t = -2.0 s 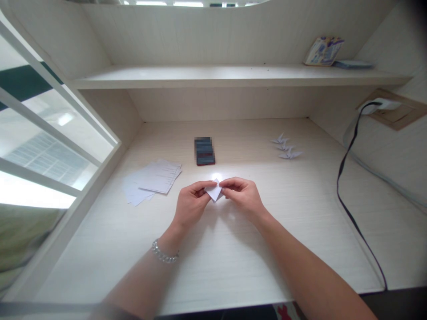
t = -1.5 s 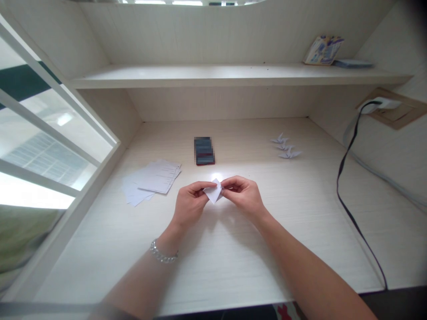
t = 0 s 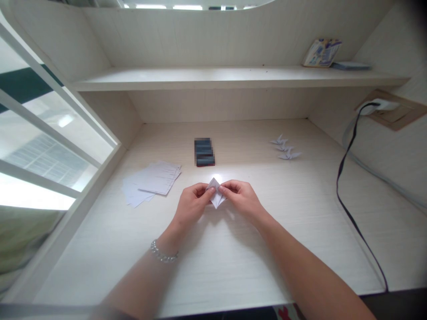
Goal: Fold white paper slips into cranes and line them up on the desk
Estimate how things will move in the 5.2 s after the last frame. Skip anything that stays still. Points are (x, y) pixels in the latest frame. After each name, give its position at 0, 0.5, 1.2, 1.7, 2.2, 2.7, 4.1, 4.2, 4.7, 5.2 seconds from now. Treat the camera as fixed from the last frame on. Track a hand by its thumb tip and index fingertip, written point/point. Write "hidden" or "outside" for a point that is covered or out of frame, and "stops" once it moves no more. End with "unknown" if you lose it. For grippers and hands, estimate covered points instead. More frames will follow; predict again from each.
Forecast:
partly folded white paper: (216, 194) (219, 190) (214, 193) (214, 194) (218, 192) (219, 193) (216, 196) (216, 196) (216, 197) (217, 210)
left hand: (216, 191)/(218, 192) (213, 186)/(218, 186) (215, 194)/(217, 193) (211, 186)/(215, 188) (215, 194)/(217, 189) (215, 190)/(219, 188) (216, 192)/(215, 189) (216, 192)/(215, 190) (216, 194)/(216, 192) (219, 206)/(220, 207)

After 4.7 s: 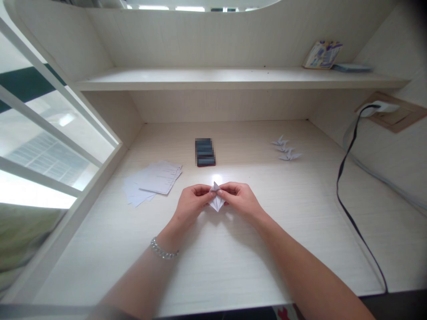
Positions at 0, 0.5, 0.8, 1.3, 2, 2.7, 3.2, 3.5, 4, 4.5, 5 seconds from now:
partly folded white paper: (217, 197) (218, 210) (220, 210) (219, 211) (221, 209) (217, 196) (218, 195) (217, 192) (220, 193) (219, 197) (216, 196)
left hand: (217, 194)/(217, 192) (220, 206)/(221, 207) (221, 207)/(220, 208) (219, 205)/(220, 206) (222, 202)/(220, 208) (218, 192)/(217, 194) (218, 193)/(216, 188) (221, 196)/(217, 186) (219, 194)/(219, 187) (216, 194)/(216, 189) (214, 193)/(213, 191)
right hand: (219, 192)/(215, 191) (222, 196)/(219, 191) (224, 194)/(219, 190) (218, 197)/(217, 189) (224, 184)/(220, 184) (219, 192)/(216, 192) (219, 192)/(217, 190) stops

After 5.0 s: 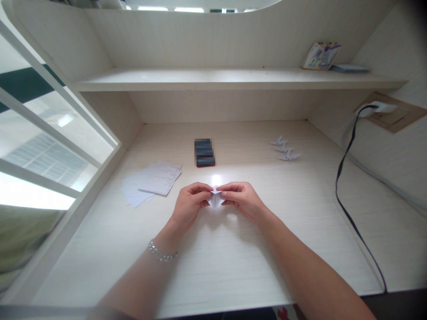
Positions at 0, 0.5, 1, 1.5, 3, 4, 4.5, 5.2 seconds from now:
partly folded white paper: (216, 196) (216, 195) (215, 189) (215, 191) (215, 192) (214, 188) (214, 187) (214, 192)
left hand: (213, 194)/(213, 191) (217, 193)/(213, 188) (221, 198)/(218, 195) (217, 192)/(216, 194) (211, 189)/(211, 188) (212, 189)/(210, 183) (207, 184)/(209, 183) (215, 193)/(214, 180)
right hand: (222, 193)/(217, 190) (221, 194)/(220, 191) (221, 190)/(228, 189) (220, 190)/(228, 190) (221, 190)/(219, 190) (220, 190)/(215, 187) stops

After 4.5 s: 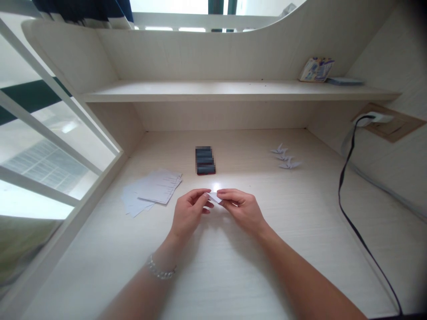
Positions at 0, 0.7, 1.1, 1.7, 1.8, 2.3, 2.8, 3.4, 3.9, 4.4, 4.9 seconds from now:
partly folded white paper: (215, 197) (215, 202) (212, 208) (212, 207) (212, 205) (213, 202) (211, 200) (218, 202) (218, 203) (216, 205) (213, 204)
left hand: (209, 194)/(210, 192) (216, 203)/(215, 189) (220, 207)/(217, 199) (218, 206)/(218, 200) (218, 204)/(219, 200) (218, 199)/(219, 198) (209, 206)/(212, 194) (219, 210)/(220, 196) (213, 210)/(220, 197) (215, 210)/(220, 196) (216, 204)/(215, 194)

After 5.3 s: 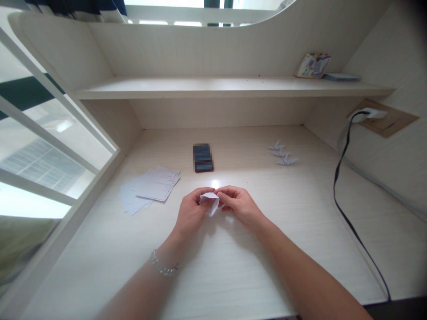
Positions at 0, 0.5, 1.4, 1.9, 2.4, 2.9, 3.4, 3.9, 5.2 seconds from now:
partly folded white paper: (211, 201) (211, 202) (212, 202) (214, 205) (216, 208) (216, 200) (213, 200) stops
left hand: (215, 198)/(215, 191) (213, 205)/(216, 192) (216, 200)/(219, 192) (214, 198)/(221, 194) (218, 201)/(219, 199) (217, 197)/(218, 191) (218, 203)/(216, 190) (219, 206)/(218, 191) (218, 210)/(219, 189)
right hand: (218, 194)/(214, 194) (219, 202)/(215, 196) (217, 204)/(216, 197) (219, 202)/(216, 198) (218, 204)/(218, 204) (220, 196)/(220, 198) (219, 198)/(218, 196) (221, 195)/(221, 196) (221, 192)/(221, 194)

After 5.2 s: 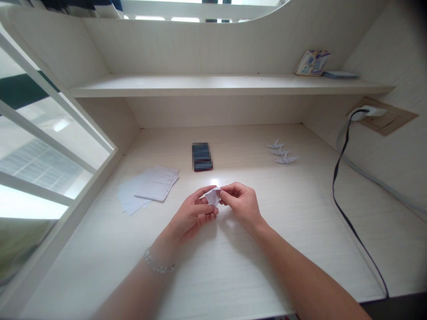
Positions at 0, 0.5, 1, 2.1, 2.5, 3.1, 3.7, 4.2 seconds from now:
left hand: (217, 210)/(218, 188) (216, 209)/(218, 187) (215, 213)/(217, 188) (219, 211)/(217, 189) (217, 214)/(218, 188) (219, 211)/(217, 189) (217, 205)/(215, 191) (214, 200)/(213, 191)

